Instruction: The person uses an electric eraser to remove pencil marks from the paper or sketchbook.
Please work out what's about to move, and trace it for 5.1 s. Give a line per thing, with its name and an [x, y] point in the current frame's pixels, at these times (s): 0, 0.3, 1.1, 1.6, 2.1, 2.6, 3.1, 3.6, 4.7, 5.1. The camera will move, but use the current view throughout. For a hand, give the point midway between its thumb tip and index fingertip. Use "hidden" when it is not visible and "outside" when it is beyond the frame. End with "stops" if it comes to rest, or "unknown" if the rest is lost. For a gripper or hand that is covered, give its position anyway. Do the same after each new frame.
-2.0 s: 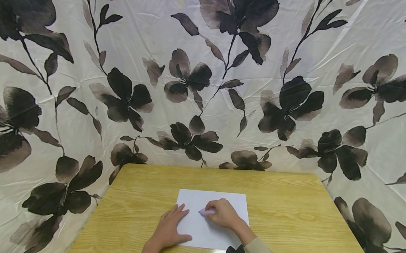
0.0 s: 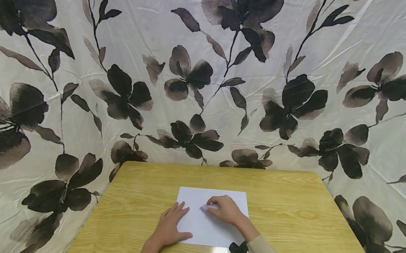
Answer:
lilac electric eraser: [210, 207] [208, 210] [204, 210] [206, 211] [206, 210] [204, 210] [206, 207] [229, 209] [222, 219] [221, 220]
right hand: [201, 206] [200, 210] [196, 210] [198, 209] [197, 209] [196, 208] [199, 207] [219, 209] [213, 218] [212, 220]

